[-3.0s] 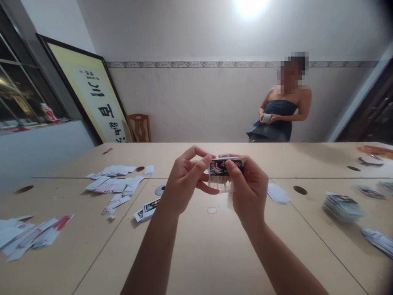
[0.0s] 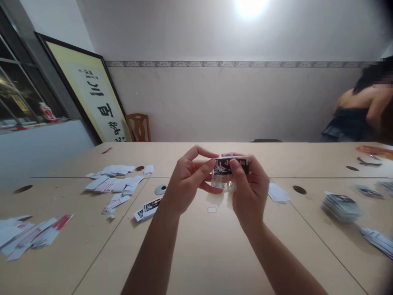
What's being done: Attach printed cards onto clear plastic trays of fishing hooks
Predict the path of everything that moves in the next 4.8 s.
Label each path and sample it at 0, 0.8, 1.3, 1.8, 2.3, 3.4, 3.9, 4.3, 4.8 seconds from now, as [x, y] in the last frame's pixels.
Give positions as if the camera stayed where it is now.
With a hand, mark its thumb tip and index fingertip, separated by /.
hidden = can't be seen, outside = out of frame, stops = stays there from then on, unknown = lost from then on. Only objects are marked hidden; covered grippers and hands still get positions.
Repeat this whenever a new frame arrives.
black printed card: [229, 166] [229, 166] [228, 164] [222, 160] [220, 160] [224, 162] stops
clear plastic tray of fishing hooks: [225, 180] [225, 179] [224, 176] [220, 170] [218, 169] [223, 175] stops
left hand: [220, 161]/[216, 161] [215, 156]/[213, 162] [220, 159]/[214, 160] [216, 157]/[212, 159] [220, 157]/[214, 160] [218, 158]/[210, 159] stops
right hand: [234, 161]/[228, 162] [233, 161]/[227, 162] [232, 159]/[226, 166] [232, 157]/[221, 161] [224, 159]/[223, 161] [234, 160]/[237, 165] [232, 164]/[233, 169] stops

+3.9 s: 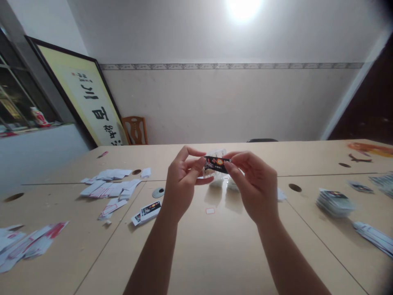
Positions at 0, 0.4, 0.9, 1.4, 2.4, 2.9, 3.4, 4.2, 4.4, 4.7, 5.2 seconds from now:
clear plastic tray of fishing hooks: [217, 172] [217, 174] [217, 174] [217, 175] [219, 173] [219, 173] [218, 174] [220, 179] stops
left hand: [211, 156]/[205, 160] [213, 157]/[207, 161] [212, 158]/[207, 161] [213, 158]/[207, 162] [213, 158]/[207, 163] [212, 158]/[206, 163] [211, 160]/[203, 163] [213, 164]/[204, 166] [213, 164]/[206, 166] stops

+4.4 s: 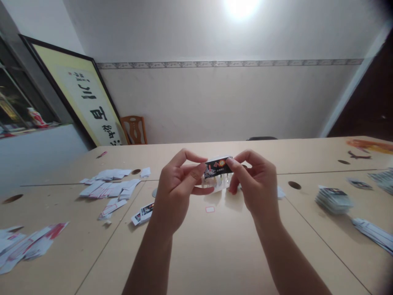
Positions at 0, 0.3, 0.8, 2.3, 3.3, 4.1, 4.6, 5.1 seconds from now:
black printed card: [218, 167] [218, 168] [218, 168] [215, 164] [215, 163] [208, 163] [208, 162] [214, 163]
clear plastic tray of fishing hooks: [219, 179] [219, 179] [219, 179] [215, 175] [216, 174] [211, 174] [211, 174] [215, 175]
left hand: [212, 164]/[204, 166] [213, 164]/[205, 167] [214, 164]/[206, 168] [213, 160]/[206, 165] [211, 159]/[201, 163] [215, 164]/[196, 161] [211, 165]/[195, 161] [213, 175]/[201, 160]
right hand: [227, 158]/[233, 170] [227, 158]/[235, 170] [227, 159]/[233, 170] [226, 159]/[227, 164] [226, 156]/[226, 159] [223, 161]/[223, 159] [219, 169]/[218, 156] [218, 172]/[218, 160]

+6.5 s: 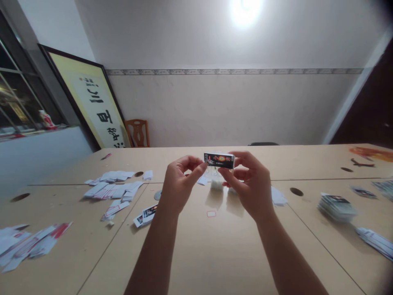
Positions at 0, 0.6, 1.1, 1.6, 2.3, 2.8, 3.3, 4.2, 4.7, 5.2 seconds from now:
black printed card: [219, 161] [217, 161] [212, 161] [219, 163] [233, 168] [294, 186] [340, 200] stops
clear plastic tray of fishing hooks: [217, 171] [216, 172] [212, 172] [220, 175] [232, 179] [293, 193] [340, 204] stops
black printed card: [150, 212] [150, 212] [150, 212] [150, 212] [150, 212] [150, 212] [150, 212] [148, 215] [149, 214] [206, 173]
left hand: [210, 162]/[204, 168] [207, 164]/[193, 160] [210, 168]/[196, 155] [211, 169]/[209, 159] [225, 170]/[218, 158] [210, 164]/[206, 154] [191, 162]/[191, 156] [69, 169]/[62, 163] [72, 174]/[58, 164] [201, 167]/[196, 162]
right hand: [219, 169]/[226, 159] [218, 170]/[223, 158] [221, 166]/[217, 158] [229, 155]/[225, 163] [230, 192]/[233, 165] unknown

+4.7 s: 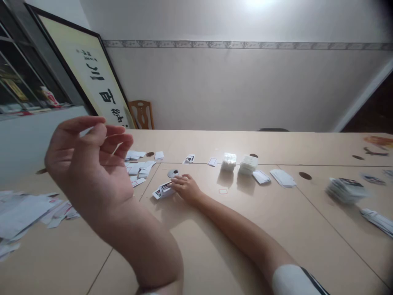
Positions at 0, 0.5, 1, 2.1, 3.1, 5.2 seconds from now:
black printed card: [167, 188] [238, 146] [244, 145] [296, 125] [266, 135] [252, 155]
clear plastic tray of fishing hooks: [229, 157] hidden hidden [230, 159] [219, 146] [229, 163]
left hand: [111, 137]/[98, 125] [223, 143]/[214, 140] [220, 147]/[216, 133] [232, 162]/[231, 156] [222, 140]/[220, 138] unknown
right hand: [172, 187]/[169, 189] [228, 155]/[220, 154] [243, 152]/[242, 137] [294, 128]/[296, 124] [265, 137]/[262, 137] [235, 162]/[236, 167]

